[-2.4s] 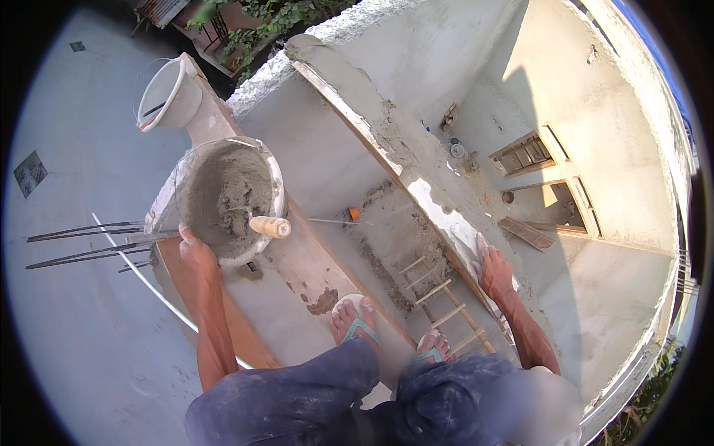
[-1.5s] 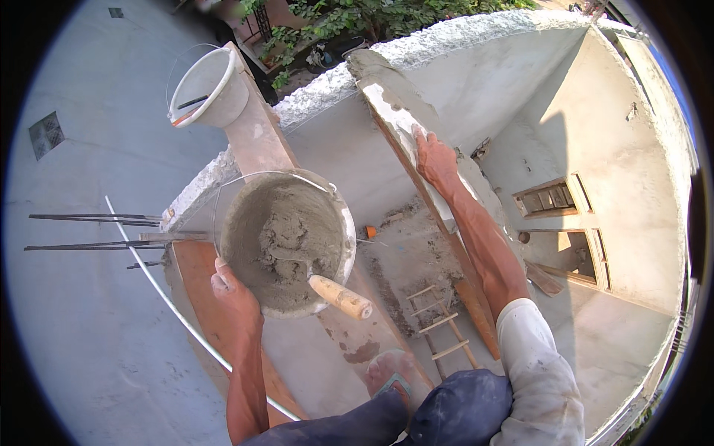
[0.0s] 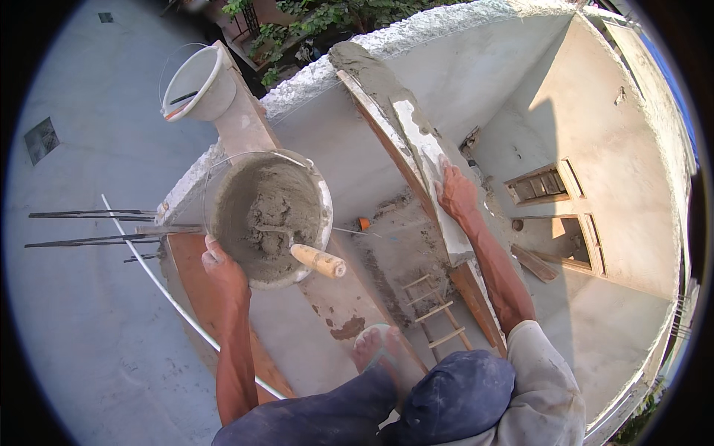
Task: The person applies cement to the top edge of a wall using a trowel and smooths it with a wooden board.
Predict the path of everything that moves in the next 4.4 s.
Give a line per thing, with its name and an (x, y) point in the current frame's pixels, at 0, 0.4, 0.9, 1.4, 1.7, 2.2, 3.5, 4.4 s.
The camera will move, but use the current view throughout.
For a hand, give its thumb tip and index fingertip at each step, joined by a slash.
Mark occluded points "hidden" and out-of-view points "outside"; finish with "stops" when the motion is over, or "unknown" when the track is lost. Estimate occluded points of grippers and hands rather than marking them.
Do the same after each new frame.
white bucket of cement: (269, 219) (270, 220) (279, 218) (278, 217) (272, 212) (264, 212) (242, 203) (272, 207)
white wooden smoothing board: (437, 182) (418, 179) (394, 127) (426, 152) (473, 209) (526, 324) (529, 352) (527, 319)
left hand: (209, 236)/(223, 244) (210, 238)/(225, 249) (214, 238)/(229, 250) (216, 235)/(230, 246) (212, 232)/(225, 241) (208, 231)/(220, 241) (198, 226)/(202, 226) (211, 226)/(229, 237)
right hand: (438, 183)/(445, 157) (431, 184)/(434, 156) (406, 129)/(404, 107) (439, 153)/(438, 128) (472, 221)/(482, 193) (518, 353)/(537, 336) (520, 377)/(536, 366) (523, 346)/(538, 331)

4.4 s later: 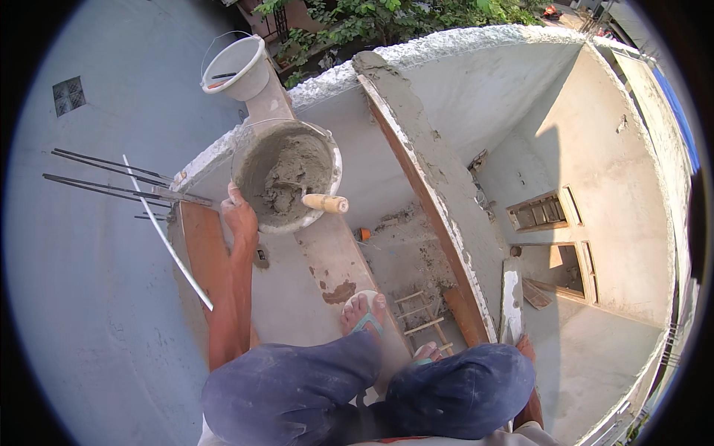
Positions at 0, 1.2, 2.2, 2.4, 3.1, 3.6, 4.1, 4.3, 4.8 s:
white bucket of cement: (287, 176) (319, 180) (291, 182) (290, 182) (309, 182) (323, 181) (289, 181) stops
trowel with wooden handle: (306, 198) (347, 195) (457, 145) (448, 143) (365, 174) (350, 218) (461, 185) (476, 184) (477, 163)
white wooden smoothing board: (512, 316) (502, 272) stops
left hand: (231, 183)/(243, 198) (268, 189)/(266, 202) (231, 195)/(246, 202) (230, 195)/(246, 201) (255, 189)/(255, 203) (266, 185)/(263, 199) (228, 190)/(242, 192) (229, 193)/(241, 196) (229, 194)/(242, 198)
right hand: (508, 346)/(523, 333) (377, 219)/(383, 214) (458, 174)/(461, 167) (450, 164)/(456, 156) (393, 188)/(397, 187) (381, 228)/(381, 220) (460, 214)/(467, 202) (482, 210)/(490, 201) (490, 170)/(491, 162)

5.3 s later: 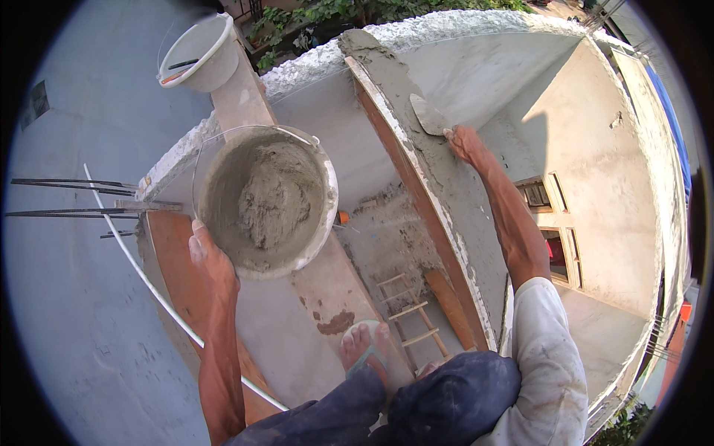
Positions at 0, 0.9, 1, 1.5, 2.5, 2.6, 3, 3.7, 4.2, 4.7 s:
trowel with wooden handle: (436, 123) (364, 199) (301, 200) (300, 224) stops
white wooden smoothing board: (508, 318) (508, 318) (508, 318) (511, 321) (442, 207) (436, 188) (433, 170) (458, 190) (453, 184) (516, 350)
right hand: (447, 135)/(457, 135) (415, 256)/(412, 224) (352, 244)/(341, 213) (505, 330)/(527, 316) (440, 208)/(454, 196) (429, 180)/(442, 171) (427, 162)/(440, 156) (455, 194)/(472, 187) (448, 183)/(464, 174) (506, 368)/(525, 363)

